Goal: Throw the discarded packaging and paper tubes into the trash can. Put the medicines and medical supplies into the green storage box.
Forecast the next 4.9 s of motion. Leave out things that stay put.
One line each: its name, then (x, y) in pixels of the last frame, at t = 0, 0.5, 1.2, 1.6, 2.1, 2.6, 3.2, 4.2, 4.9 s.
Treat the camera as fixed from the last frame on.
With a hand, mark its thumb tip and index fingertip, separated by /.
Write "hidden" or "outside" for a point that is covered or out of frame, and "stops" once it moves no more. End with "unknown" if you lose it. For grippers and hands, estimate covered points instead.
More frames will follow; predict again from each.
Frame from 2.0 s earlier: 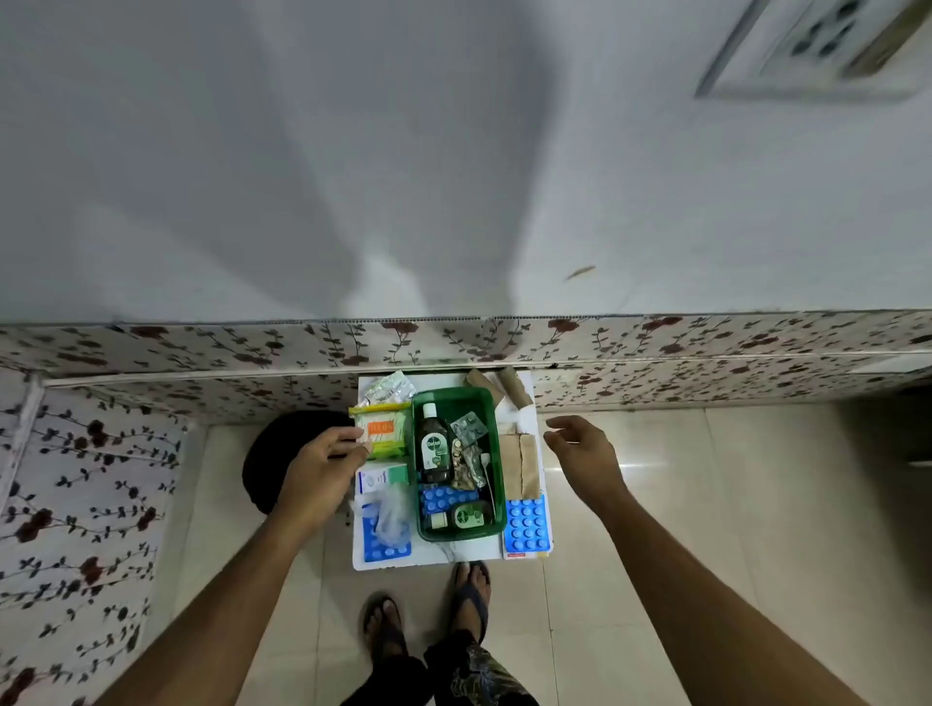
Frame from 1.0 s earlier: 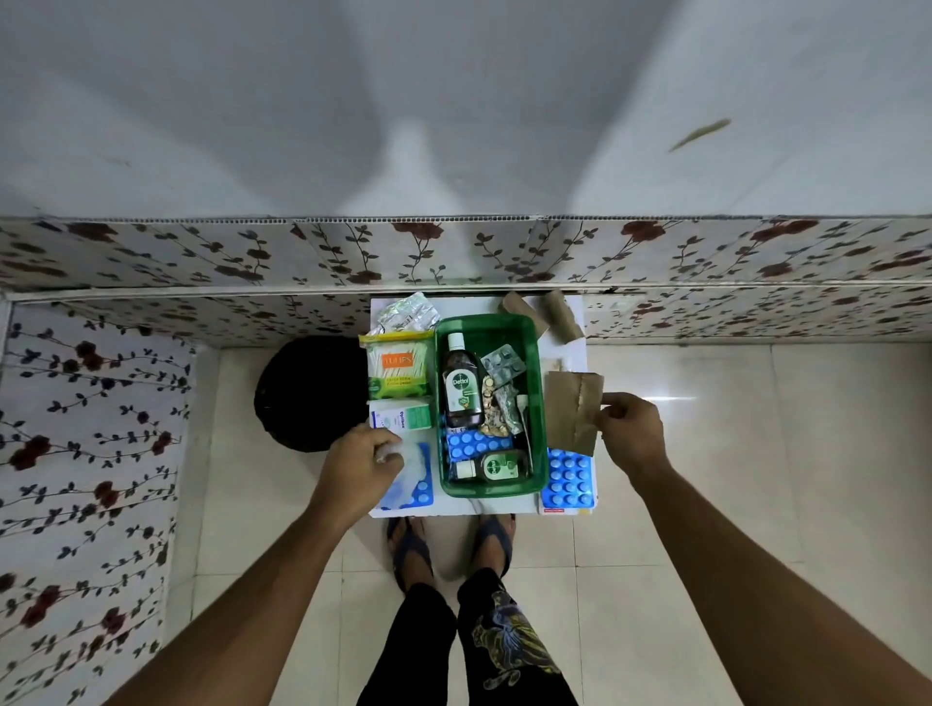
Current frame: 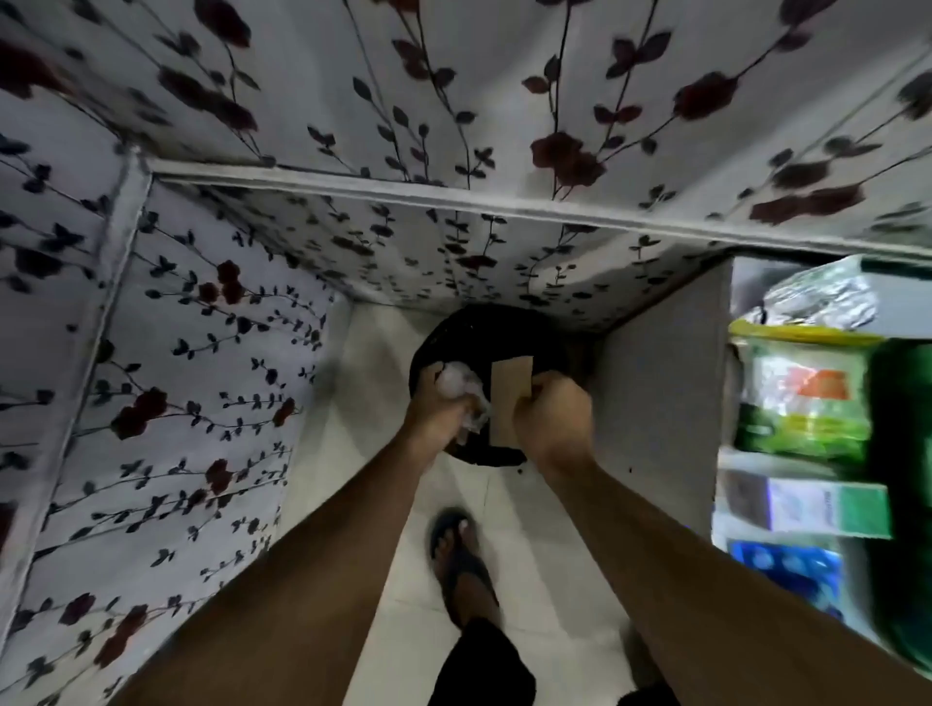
small white and green medicine carton: (823, 508) (823, 508) (823, 508) (823, 506) outside outside outside stops
small blue-lidded Vaseline jar: (824, 619) (824, 619) (824, 619) (824, 619) (824, 619) (824, 619) (824, 619) (801, 613) hidden
left hand: (475, 403)/(471, 377) (466, 417)/(447, 393) (821, 559)/(804, 484) (800, 547)/(788, 478) outside outside (915, 426)/outside (837, 655)/(822, 573) outside
right hand: (534, 393)/(528, 410) (532, 402)/(545, 387) outside outside outside outside outside outside outside

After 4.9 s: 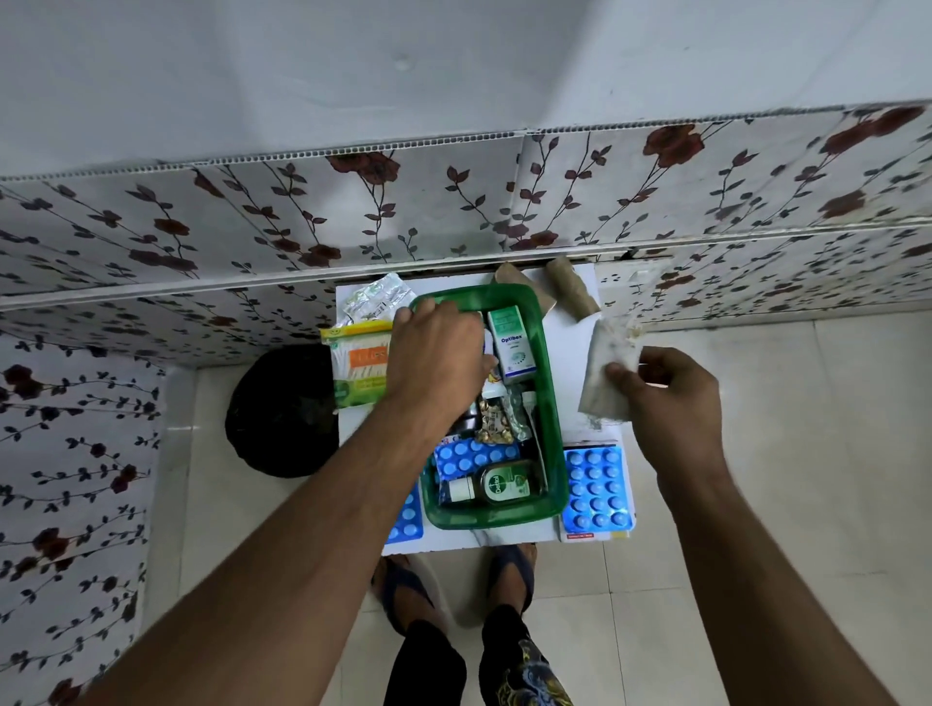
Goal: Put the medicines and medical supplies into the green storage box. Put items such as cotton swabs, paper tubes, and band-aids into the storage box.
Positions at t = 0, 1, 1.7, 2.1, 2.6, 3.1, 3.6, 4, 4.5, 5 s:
white gauze roll: (610, 370) (435, 362) stops
blue pill blister pack: (406, 517) (406, 517) (382, 502) (377, 499) (481, 438) (515, 460) (451, 456) (451, 456) hidden hidden
blue pill blister pack: (596, 489) (596, 489) (591, 486) (600, 486) (626, 474) (634, 422) (500, 452) (482, 466) (502, 462) (502, 462)
green and yellow cotton swab packet: (361, 362) (361, 362) (361, 362) (361, 362) (361, 362) (361, 362) (361, 362) (361, 362) (379, 361) (380, 375)
left hand: (494, 352)/(468, 335) (338, 449)/(349, 436) (392, 499)/(346, 483) (381, 500)/(345, 489) (473, 438)/(474, 401) (466, 449)/(487, 418) (356, 399)/(374, 380) (349, 435)/(356, 419) (385, 418)/(361, 322) (369, 417)/(351, 358)
right hand: (613, 364)/(623, 356) (437, 357)/(457, 341) (588, 484)/(623, 454) (601, 482)/(634, 463) (642, 464)/(652, 455) (657, 419)/(670, 392) (533, 441)/(513, 402) (520, 464)/(498, 419) (558, 275)/(575, 290) (567, 258)/(578, 313)

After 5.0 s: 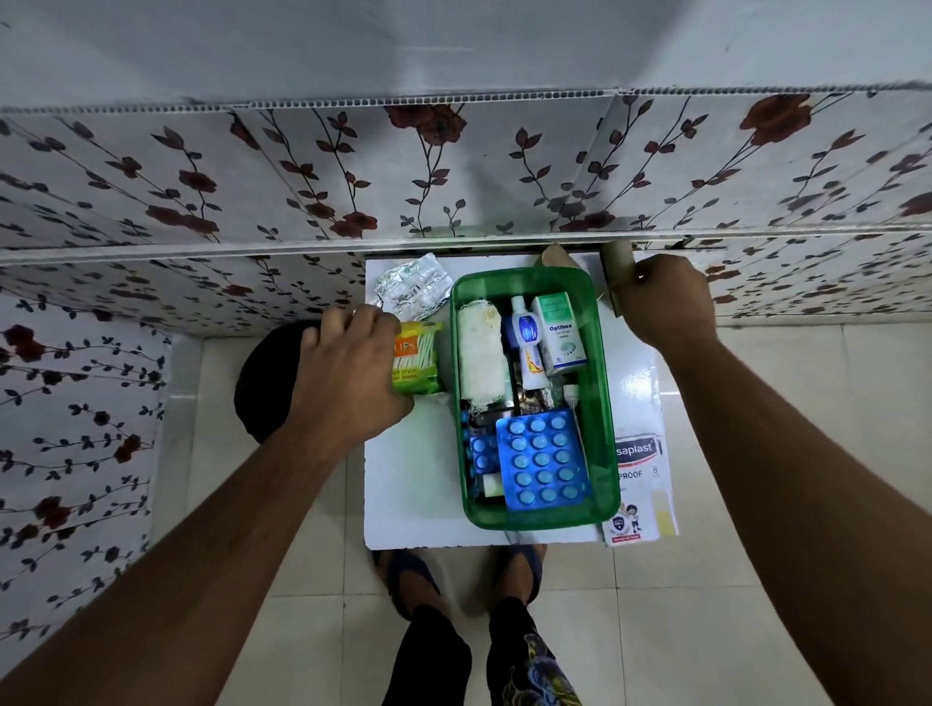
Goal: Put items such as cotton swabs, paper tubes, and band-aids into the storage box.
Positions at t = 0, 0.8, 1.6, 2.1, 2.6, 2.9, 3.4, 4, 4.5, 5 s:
green and yellow cotton swab packet: (412, 358) (395, 375) (540, 453) (528, 463) stops
brown bandage roll: (619, 274) (654, 315) (592, 349) (516, 348) (486, 331) (493, 333) stops
brown bandage roll: (561, 259) (561, 259) (561, 259) (561, 259) (561, 259) (561, 259) (561, 259) (602, 279) (667, 302) (583, 315)
silver foil pill strip: (412, 287) (412, 287) (412, 287) (412, 287) (412, 287) (412, 287) (401, 305) (372, 320) (567, 347) (571, 329)
left hand: (400, 403)/(382, 339) (422, 433)/(385, 331) (525, 426)/(540, 388) (391, 377)/(409, 360) (398, 379)/(412, 363) (392, 374)/(408, 358) (411, 330)/(377, 300) (336, 305)/(344, 304) (539, 342)/(520, 308) (481, 311)/(484, 300)
right hand: (625, 243)/(628, 304) (666, 292)/(655, 317) (594, 344)/(586, 345) (516, 330)/(532, 314) (486, 292)/(501, 331) (496, 298)/(514, 337) (605, 263)/(608, 261) (615, 280)/(611, 280) (674, 309)/(670, 300) (585, 312)/(592, 308)

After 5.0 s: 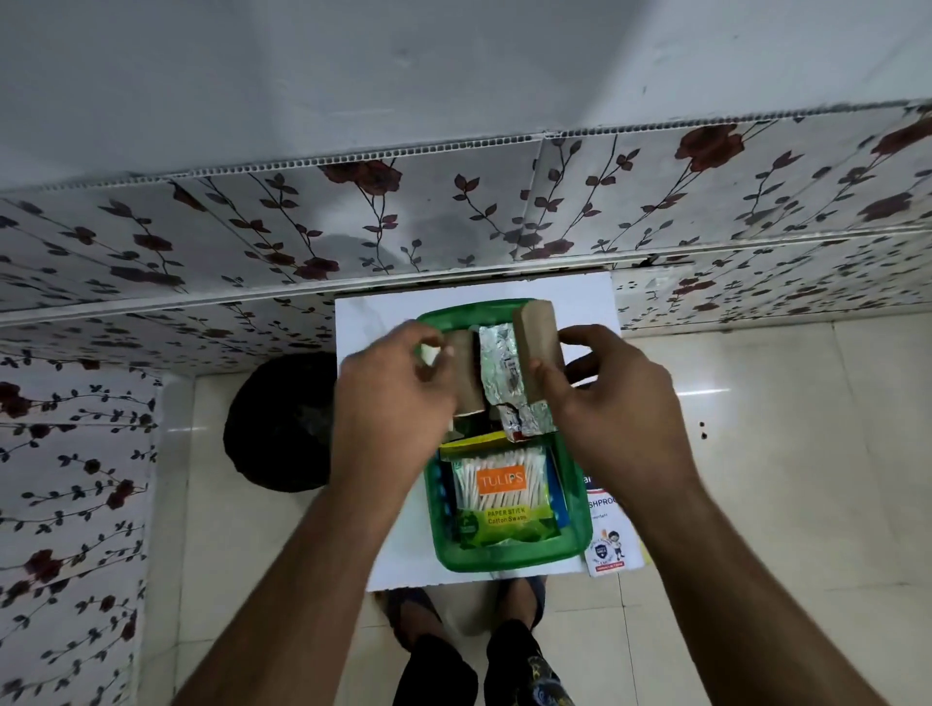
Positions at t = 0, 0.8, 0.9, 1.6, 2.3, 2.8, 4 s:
white gauze roll: (431, 379) (431, 379) (431, 379) (431, 379) (431, 379) hidden (460, 367)
green and yellow cotton swab packet: (501, 489) (501, 489) (501, 489) (501, 489) (501, 489) (501, 489) (574, 478)
brown bandage roll: (539, 348) (484, 370) (488, 371) (488, 371) (488, 371) hidden hidden
silver foil pill strip: (508, 378) (508, 378) (508, 378) (508, 378) (508, 378) (508, 378) (575, 359)
Hansaplast band-aid packet: (612, 533) (612, 533) (612, 533) (615, 516) (621, 436) (587, 462) (515, 485)
Hansaplast band-aid packet: hidden hidden hidden hidden (547, 427) (481, 382) (520, 368)
green plastic storage box: (504, 435) (504, 435) (504, 435) (504, 435) (504, 435) (504, 435) (537, 425)
left hand: (436, 352)/(439, 340) (349, 394)/(362, 383) (356, 390)/(369, 382) (630, 421)/(647, 419) (532, 398)/(529, 353) (460, 371)/(440, 307) (446, 451)/(443, 450)
right hand: (536, 348)/(548, 340) (493, 363)/(495, 345) (510, 358)/(510, 336) (629, 518)/(649, 498) (639, 446)/(645, 442) (600, 464)/(613, 440) (625, 454)/(622, 483)

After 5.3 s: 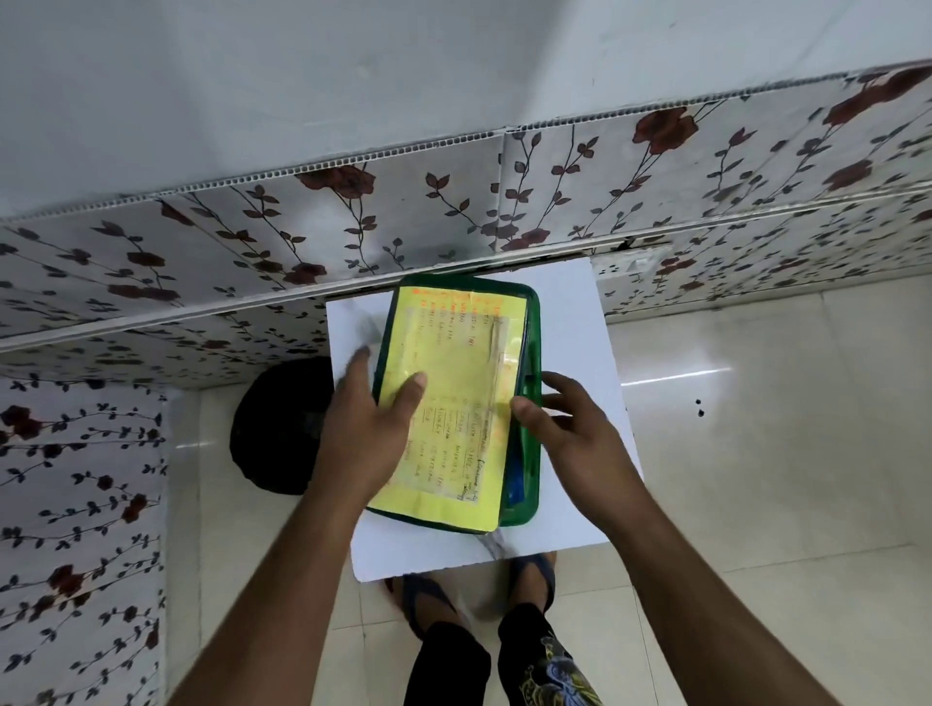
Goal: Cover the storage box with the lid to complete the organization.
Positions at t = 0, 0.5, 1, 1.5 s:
green lid with yellow label: (449, 406) (473, 406) (481, 409) (480, 410)
left hand: (422, 369)/(381, 339) (429, 306)/(421, 299) (408, 279)/(427, 301) (410, 278)/(431, 291)
right hand: (518, 398)/(531, 373) (544, 328)/(542, 319) (523, 281)/(500, 300) (517, 279)/(502, 292)

